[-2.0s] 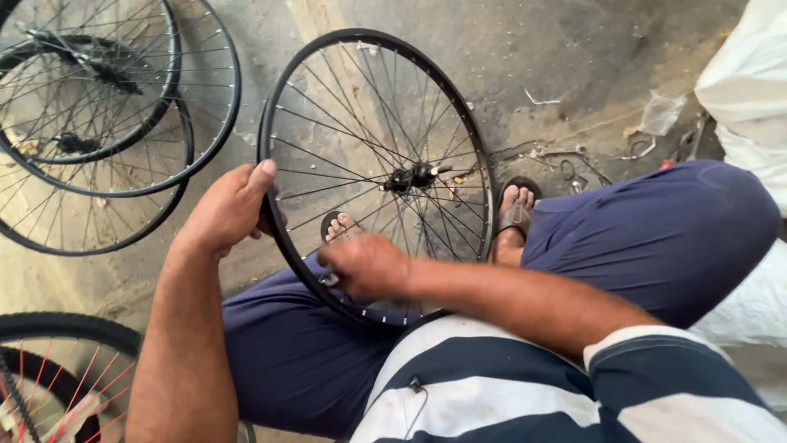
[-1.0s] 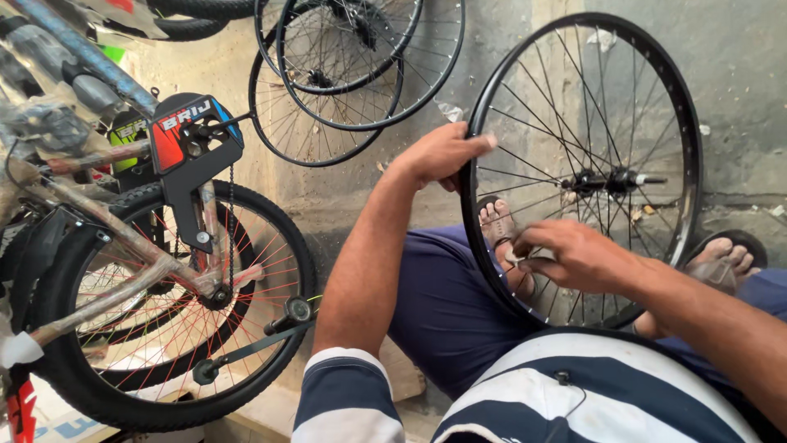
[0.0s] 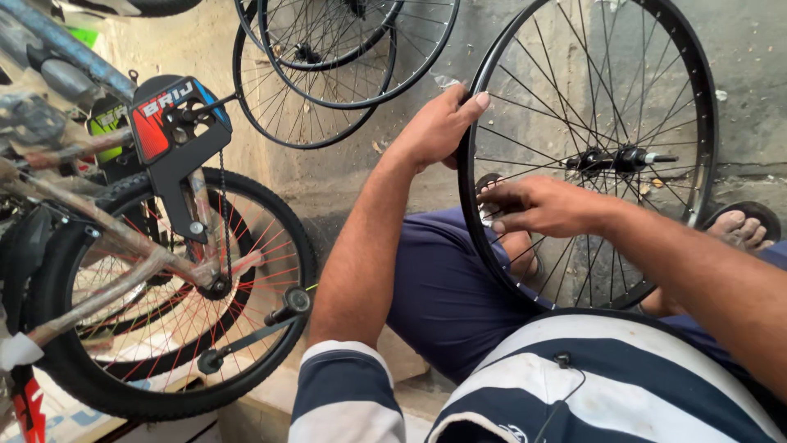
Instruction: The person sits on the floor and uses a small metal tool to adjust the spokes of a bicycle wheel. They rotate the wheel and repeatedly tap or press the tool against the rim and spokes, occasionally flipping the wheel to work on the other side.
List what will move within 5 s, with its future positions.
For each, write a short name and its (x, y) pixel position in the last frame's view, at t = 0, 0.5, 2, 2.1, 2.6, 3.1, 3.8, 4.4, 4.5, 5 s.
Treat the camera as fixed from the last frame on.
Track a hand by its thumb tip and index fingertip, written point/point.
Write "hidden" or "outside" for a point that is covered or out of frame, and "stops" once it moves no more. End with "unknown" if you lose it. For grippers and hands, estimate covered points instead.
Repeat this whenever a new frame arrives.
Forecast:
small metal spoke wrench: (491, 214) (492, 212) hidden (507, 224) (496, 221) (495, 222) (526, 245) (495, 227) stops
left hand: (486, 95)/(471, 116) (492, 95)/(474, 119) (491, 101)/(471, 123) (491, 99)/(470, 123) (492, 103)/(471, 125) (490, 105)/(470, 126) (489, 115)/(477, 137) (485, 93)/(470, 119) (488, 95)/(471, 120) (490, 100)/(471, 123)
right hand: (486, 235)/(473, 211) (500, 222)/(501, 199) (499, 224)/(499, 212) (501, 234)/(496, 212) (495, 237)/(489, 215) (497, 253)/(479, 227) (521, 252)/(514, 236) (494, 236)/(490, 222) (502, 233)/(493, 208) (509, 255)/(495, 232)

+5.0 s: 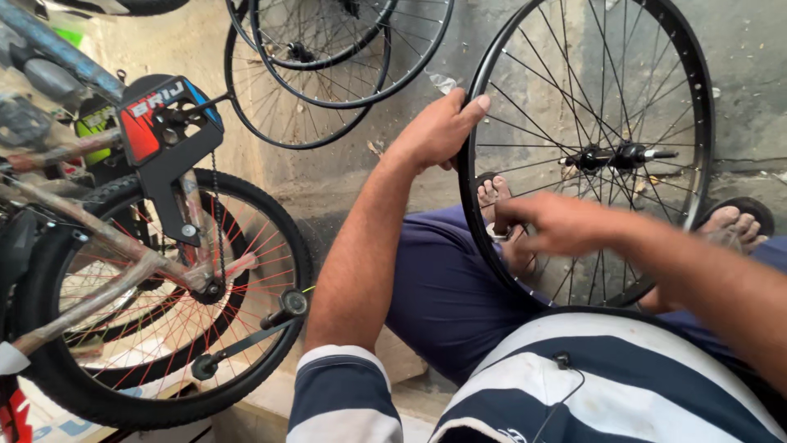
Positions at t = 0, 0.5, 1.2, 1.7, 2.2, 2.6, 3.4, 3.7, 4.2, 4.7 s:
small metal spoke wrench: (497, 230) (497, 236) (499, 236) hidden hidden hidden (521, 255) (493, 219) (491, 232) (495, 225)
left hand: (488, 97)/(469, 120) (489, 103)/(470, 124) (490, 103)/(468, 122) (490, 105)/(469, 123) (488, 108)/(467, 126) (489, 101)/(468, 119) (488, 115)/(467, 117) (492, 114)/(469, 118) (490, 115)/(466, 124) (487, 98)/(466, 120)
right hand: (509, 254)/(494, 231) (494, 255)/(482, 230) (507, 243)/(492, 221) (508, 251)/(499, 230) (510, 242)/(504, 227) (510, 240)/(500, 221) (520, 255)/(512, 243) (504, 236)/(495, 220) (510, 240)/(492, 210) (505, 245)/(485, 221)

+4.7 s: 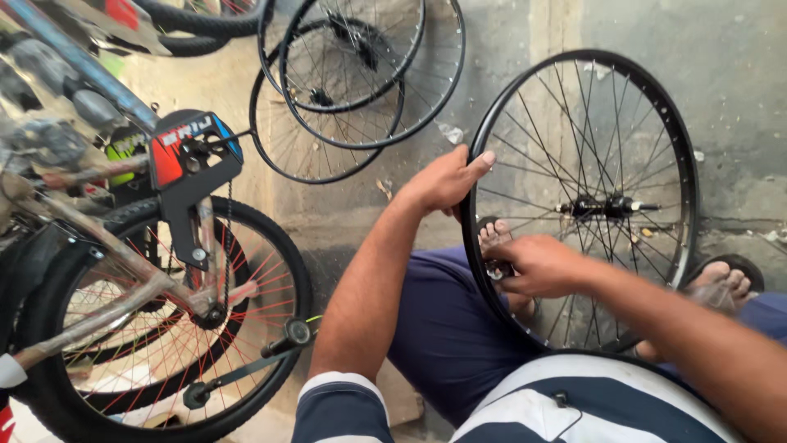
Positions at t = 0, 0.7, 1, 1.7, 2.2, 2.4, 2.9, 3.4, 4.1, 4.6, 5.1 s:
small metal spoke wrench: (497, 269) (496, 271) (497, 274) (499, 282) (496, 277) (497, 279) (524, 264) (496, 265) (493, 264) (494, 269) (491, 271)
left hand: (492, 154)/(472, 171) (485, 137)/(467, 150) (483, 140)/(468, 151) (485, 146)/(468, 160) (487, 144)/(469, 155) (489, 142)/(469, 153) (492, 166)/(471, 164) (490, 153)/(472, 170) (492, 156)/(469, 170) (490, 145)/(468, 171) (488, 148)/(469, 173)
right hand: (506, 290)/(487, 265) (510, 272)/(497, 255) (496, 276)/(492, 258) (505, 309)/(486, 282) (507, 288)/(492, 269) (509, 296)/(489, 276) (519, 279)/(515, 256) (499, 266)/(486, 256) (494, 277)/(490, 263) (498, 280)/(495, 251) (498, 283)/(488, 259)

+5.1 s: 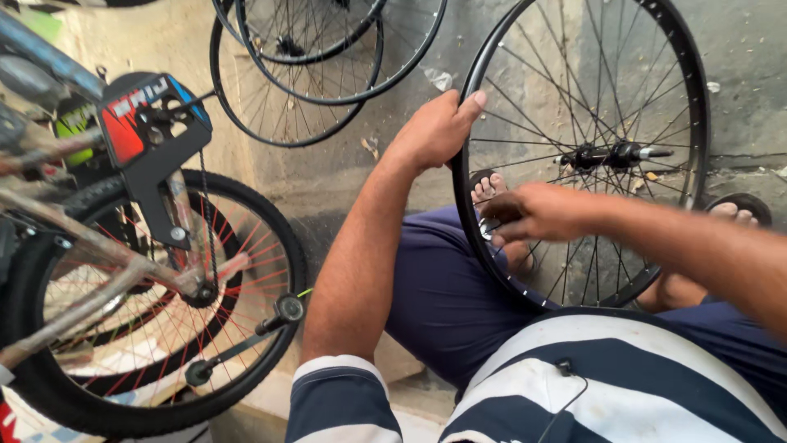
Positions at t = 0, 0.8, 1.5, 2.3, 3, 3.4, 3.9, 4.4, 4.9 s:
small metal spoke wrench: (488, 229) (491, 232) (498, 234) (514, 212) (500, 206) (493, 200) (490, 202) (490, 195) (490, 189)
left hand: (482, 93)/(462, 124) (483, 100)/(463, 127) (487, 96)/(468, 125) (486, 101)/(470, 120) (484, 92)/(460, 111) (483, 89)/(462, 106) (488, 88)/(465, 106) (489, 83)/(467, 97) (487, 77)/(463, 97)
right hand: (497, 241)/(485, 216) (505, 254)/(482, 232) (502, 255)/(488, 229) (509, 223)/(509, 208) (489, 218)/(480, 191) (489, 213)/(480, 183) (483, 219)/(469, 196) (486, 220)/(484, 202) (483, 220)/(473, 210)

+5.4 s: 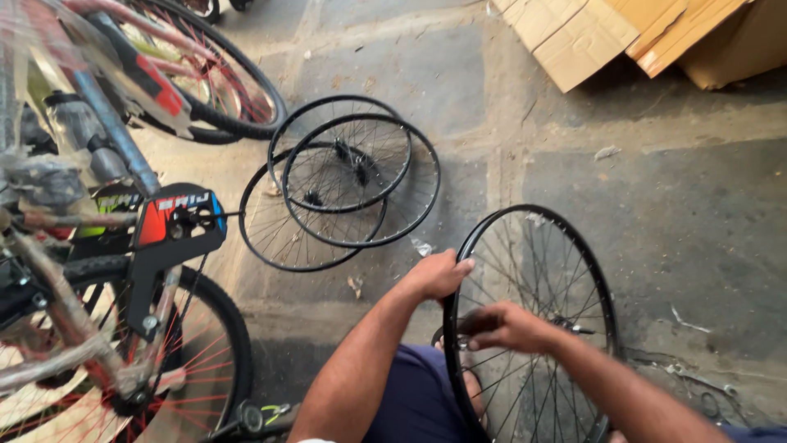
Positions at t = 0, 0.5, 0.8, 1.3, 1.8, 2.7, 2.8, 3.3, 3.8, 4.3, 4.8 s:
small metal spoke wrench: (466, 341) (462, 356) (459, 364) (473, 372) (490, 381) (466, 358) (466, 354) (468, 364) (465, 373) (475, 377) (474, 378)
left hand: (470, 263)/(451, 270) (467, 273)/(447, 281) (468, 272)/(448, 282) (468, 267)/(447, 277) (467, 287)/(454, 281) (476, 277)/(455, 287) (477, 276)/(456, 287) (476, 279)/(457, 288) (475, 281)/(455, 289) (477, 270)/(459, 288) (476, 268)/(457, 275)
right hand: (469, 351)/(456, 334) (459, 383)/(454, 359) (461, 370)/(459, 354) (457, 359)/(461, 354) (491, 391)/(488, 376) (464, 353)/(463, 362) (466, 350)/(462, 355) (477, 370)/(462, 354) (462, 384)/(455, 363) (472, 373)/(473, 360) (470, 370)/(475, 360)

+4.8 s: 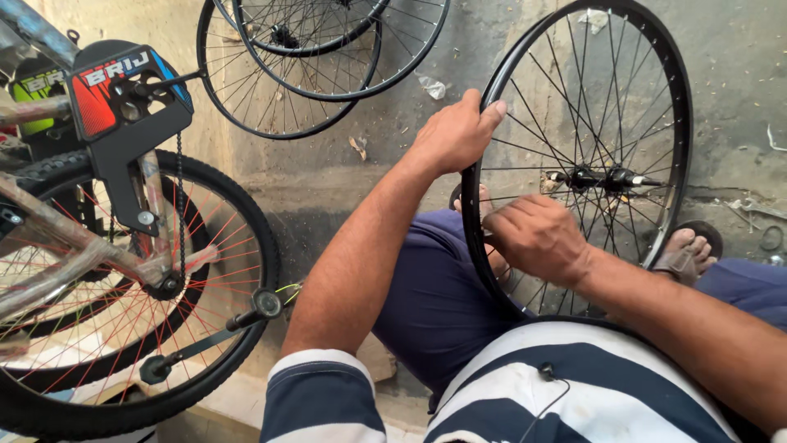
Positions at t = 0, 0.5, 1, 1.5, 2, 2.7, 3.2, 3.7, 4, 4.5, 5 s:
small metal spoke wrench: (495, 234) (494, 234) (494, 241) (490, 240) (486, 240) (490, 234) (487, 236) (509, 250) (486, 214) stops
left hand: (500, 104)/(475, 116) (504, 107)/(476, 119) (499, 110)/(470, 126) (504, 102)/(476, 131) (498, 108)/(471, 133) (492, 103)/(462, 116) (493, 103)/(466, 116) (490, 115)/(466, 124) (492, 93)/(467, 130) (489, 89)/(467, 127) (484, 83)/(464, 135)
right hand: (490, 228)/(496, 216) (486, 249)/(477, 228) (496, 239)/(490, 222) (491, 230)/(493, 218) (493, 245)/(483, 223) (488, 249)/(480, 227) (488, 247)/(477, 229) (510, 254)/(501, 238) (491, 227)/(486, 208) (489, 230)/(480, 199) (480, 227)/(479, 214)

